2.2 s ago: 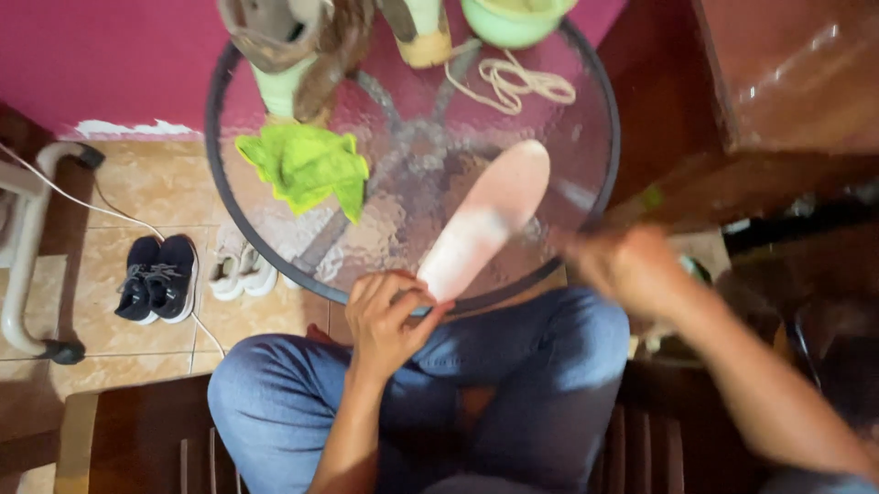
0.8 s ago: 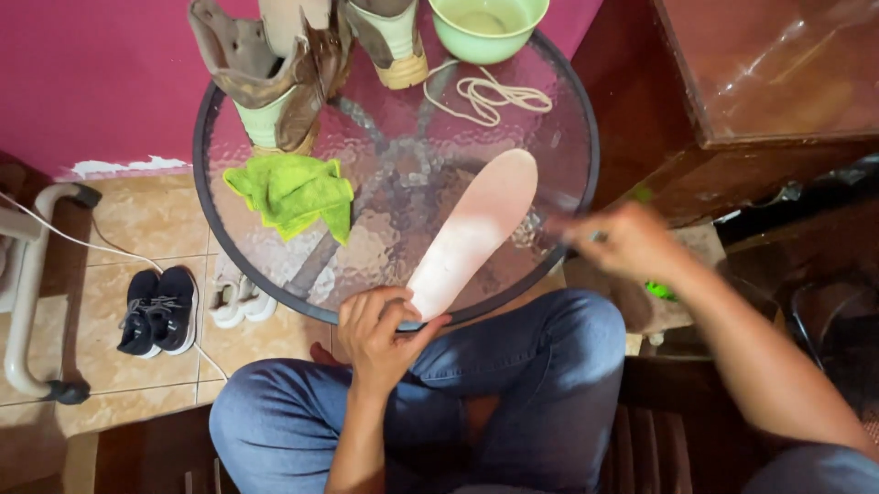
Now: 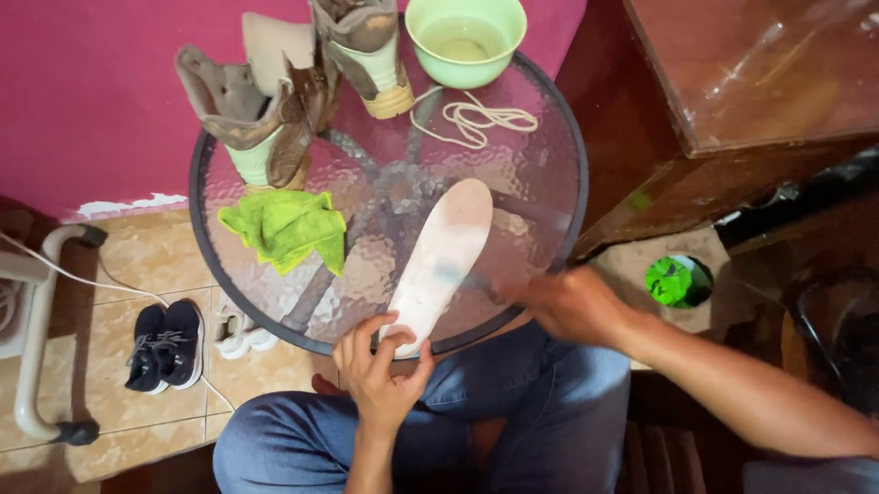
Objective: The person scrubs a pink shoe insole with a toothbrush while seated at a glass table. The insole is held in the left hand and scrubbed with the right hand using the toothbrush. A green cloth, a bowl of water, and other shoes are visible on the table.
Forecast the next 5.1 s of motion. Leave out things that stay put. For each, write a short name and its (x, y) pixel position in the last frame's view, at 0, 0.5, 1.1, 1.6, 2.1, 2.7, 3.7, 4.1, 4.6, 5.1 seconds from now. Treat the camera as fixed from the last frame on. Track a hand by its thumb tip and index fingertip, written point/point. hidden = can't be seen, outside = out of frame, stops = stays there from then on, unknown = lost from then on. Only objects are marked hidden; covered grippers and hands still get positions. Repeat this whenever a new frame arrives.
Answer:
blue toothbrush: (494, 287) (538, 234) (521, 250) (516, 231) (478, 311) (505, 269) (504, 257) (484, 301) (551, 176) (487, 277)
left hand: (422, 337)/(411, 340) (419, 338)/(405, 350) stops
right hand: (539, 290)/(504, 274) (558, 256)/(533, 245) (542, 265)/(513, 246) (545, 261)/(544, 268) (523, 301)/(486, 290) (537, 280)/(504, 259) (524, 285)/(513, 278) (515, 305)/(522, 303) (567, 220)/(550, 191) (526, 285)/(494, 269)

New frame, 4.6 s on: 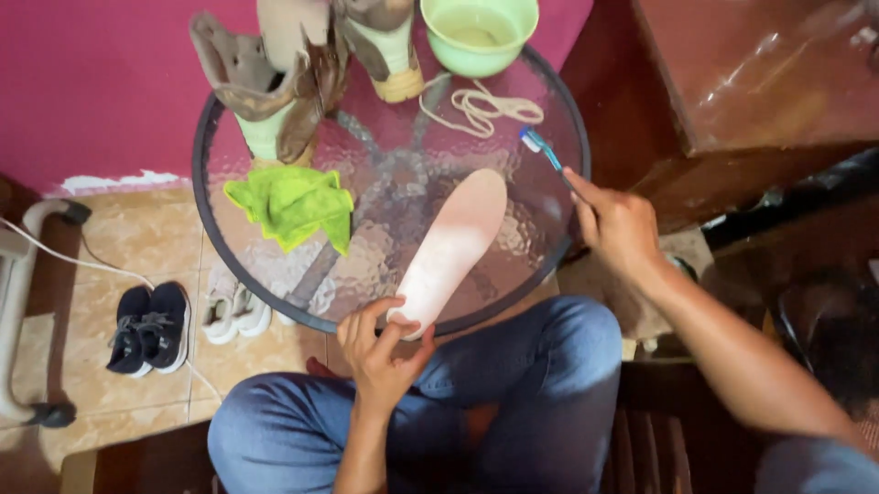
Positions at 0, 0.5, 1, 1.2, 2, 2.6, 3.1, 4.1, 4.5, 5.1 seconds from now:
pink shoe insole: (450, 252) (454, 255) (458, 259) (458, 260) (460, 263) (468, 267) (469, 271) (468, 255) (484, 254) (482, 256)
blue toothbrush: (562, 169) (492, 264) (506, 262) (521, 234) (509, 274) (533, 235) (505, 250) (511, 272) (537, 227) (515, 241)
left hand: (429, 322)/(413, 332) (430, 324)/(414, 333) (434, 328)/(417, 343) (433, 327)/(420, 337) (437, 323)/(426, 330) (437, 326)/(425, 333) (435, 331)/(424, 337) (445, 322)/(429, 319) (453, 318)/(439, 311) (452, 313)/(446, 292)
right hand: (574, 212)/(559, 183) (530, 274)/(500, 256) (531, 276)/(500, 260) (544, 259)/(511, 238) (539, 275)/(530, 283) (548, 260)/(520, 230) (532, 272)/(507, 246) (545, 277)/(519, 265) (549, 241)/(545, 239) (543, 260)/(518, 242)

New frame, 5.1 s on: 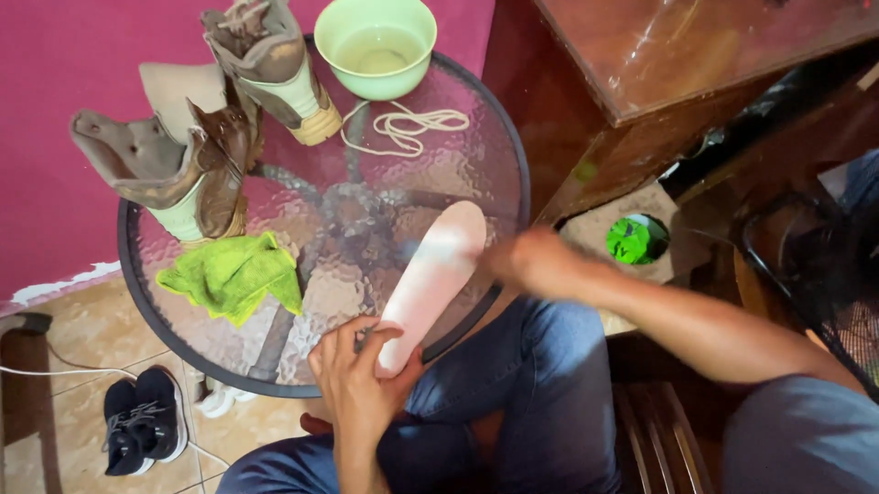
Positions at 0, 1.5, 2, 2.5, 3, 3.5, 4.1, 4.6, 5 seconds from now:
pink shoe insole: (431, 285) (422, 286) (423, 288) (420, 285) (402, 275) (405, 278) (397, 285) stops
blue toothbrush: (464, 257) (481, 243) (480, 248) (483, 245) (498, 220) (476, 214) (468, 220) (468, 214) (452, 270)
left hand: (416, 351)/(403, 333) (412, 352)/(395, 337) (411, 353)/(394, 337) (411, 353)/(392, 337) (400, 344)/(381, 336) (403, 346)/(387, 337) (413, 346)/(382, 343) stops
right hand: (498, 267)/(466, 257) (516, 249)/(479, 233) (517, 256)/(485, 234) (508, 265)/(481, 243) (521, 236)/(499, 224) (500, 239)/(477, 222) (487, 249)/(480, 244) (487, 248)/(489, 246) (472, 276)/(484, 277)

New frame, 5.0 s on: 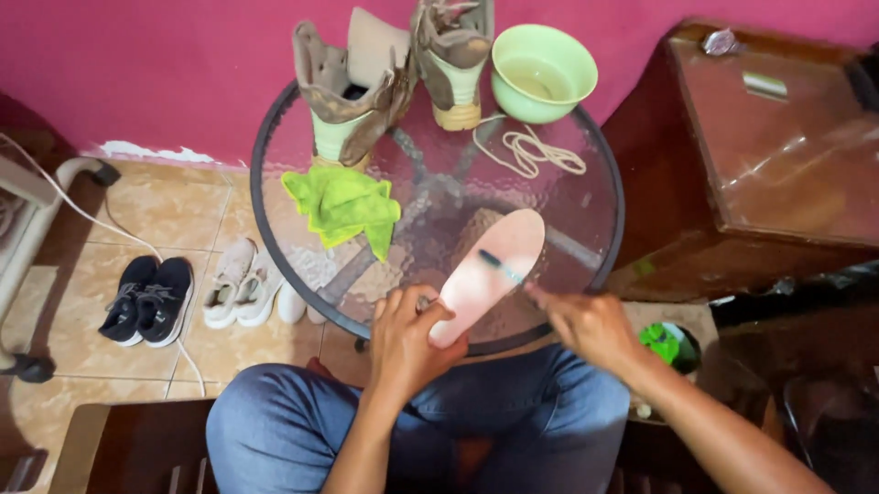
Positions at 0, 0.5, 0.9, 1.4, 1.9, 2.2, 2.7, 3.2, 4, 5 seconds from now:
blue toothbrush: (527, 285) (579, 253) (558, 282) (597, 239) (561, 250) (551, 262) (547, 259) (574, 255) (580, 266) (540, 277)
left hand: (470, 341)/(449, 319) (471, 332)/(449, 317) (471, 327)/(449, 316) (470, 327)/(449, 316) (467, 326)/(450, 316) (468, 328)/(451, 317) (466, 329)/(452, 316) (470, 325)/(450, 314) (469, 324)/(450, 315) (474, 337)/(457, 324)
right hand: (546, 298)/(552, 304) (583, 280)/(579, 279) (561, 295)/(573, 304) (605, 271)/(595, 257) (567, 275)/(562, 271) (569, 277)/(567, 280) (563, 277)/(574, 291) (580, 285)/(573, 281) (592, 294)/(584, 293) (555, 301)/(563, 308)

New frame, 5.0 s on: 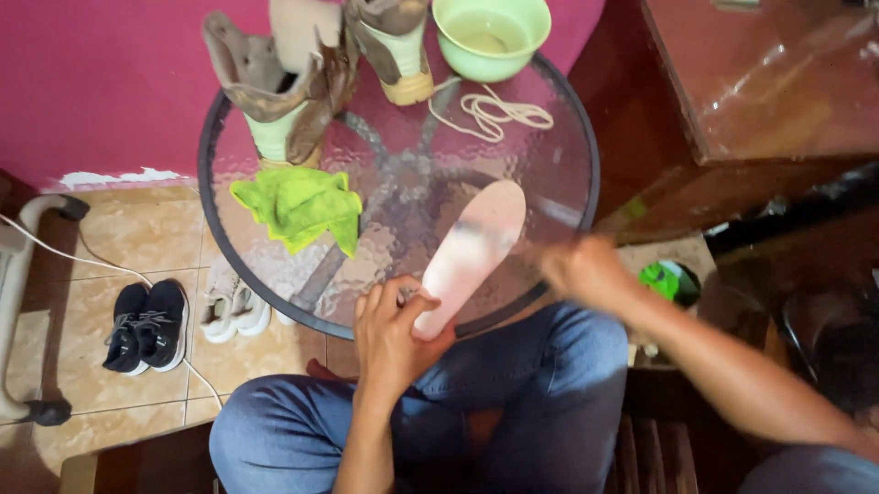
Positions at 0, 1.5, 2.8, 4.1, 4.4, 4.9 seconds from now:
blue toothbrush: (519, 246) (584, 189) (550, 213) (520, 272) (526, 276) (530, 240)
left hand: (456, 319)/(435, 309) (443, 317)/(434, 300) stops
right hand: (538, 268)/(547, 274) (596, 217)/(579, 196) (573, 251)/(553, 222) (619, 202)/(585, 205) (539, 266)/(558, 262) (549, 276)/(530, 243)

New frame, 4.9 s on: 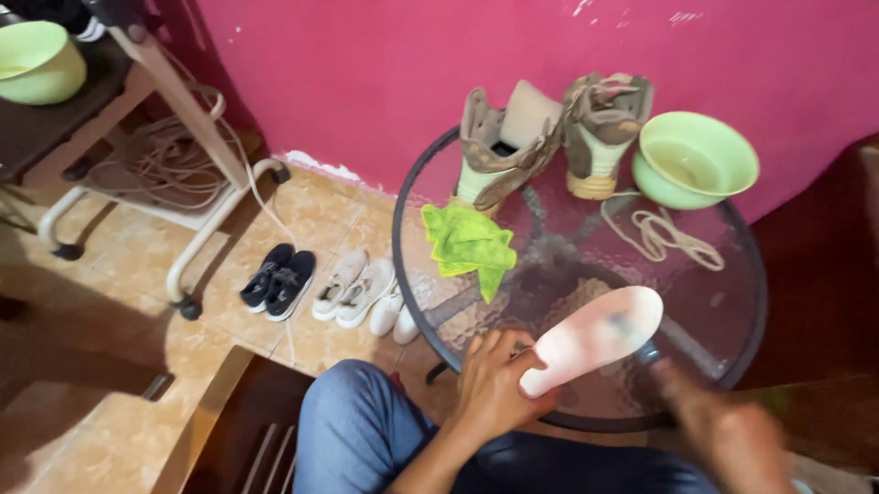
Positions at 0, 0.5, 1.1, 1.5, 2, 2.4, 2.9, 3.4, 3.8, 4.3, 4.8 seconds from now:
blue toothbrush: (658, 365) (689, 348) (682, 349) (636, 371) (671, 350) (672, 355) (689, 340) (702, 342) (734, 340) (682, 343) (625, 389)
right hand: (665, 410)/(656, 368) (702, 393)/(685, 355) (695, 387)/(676, 361) (655, 404)/(639, 371) (692, 398)/(669, 356) (682, 405)/(658, 363) (701, 388)/(679, 345) (713, 381)/(689, 362) (736, 373)/(728, 366) (695, 376)/(677, 358) (674, 415)/(646, 385)

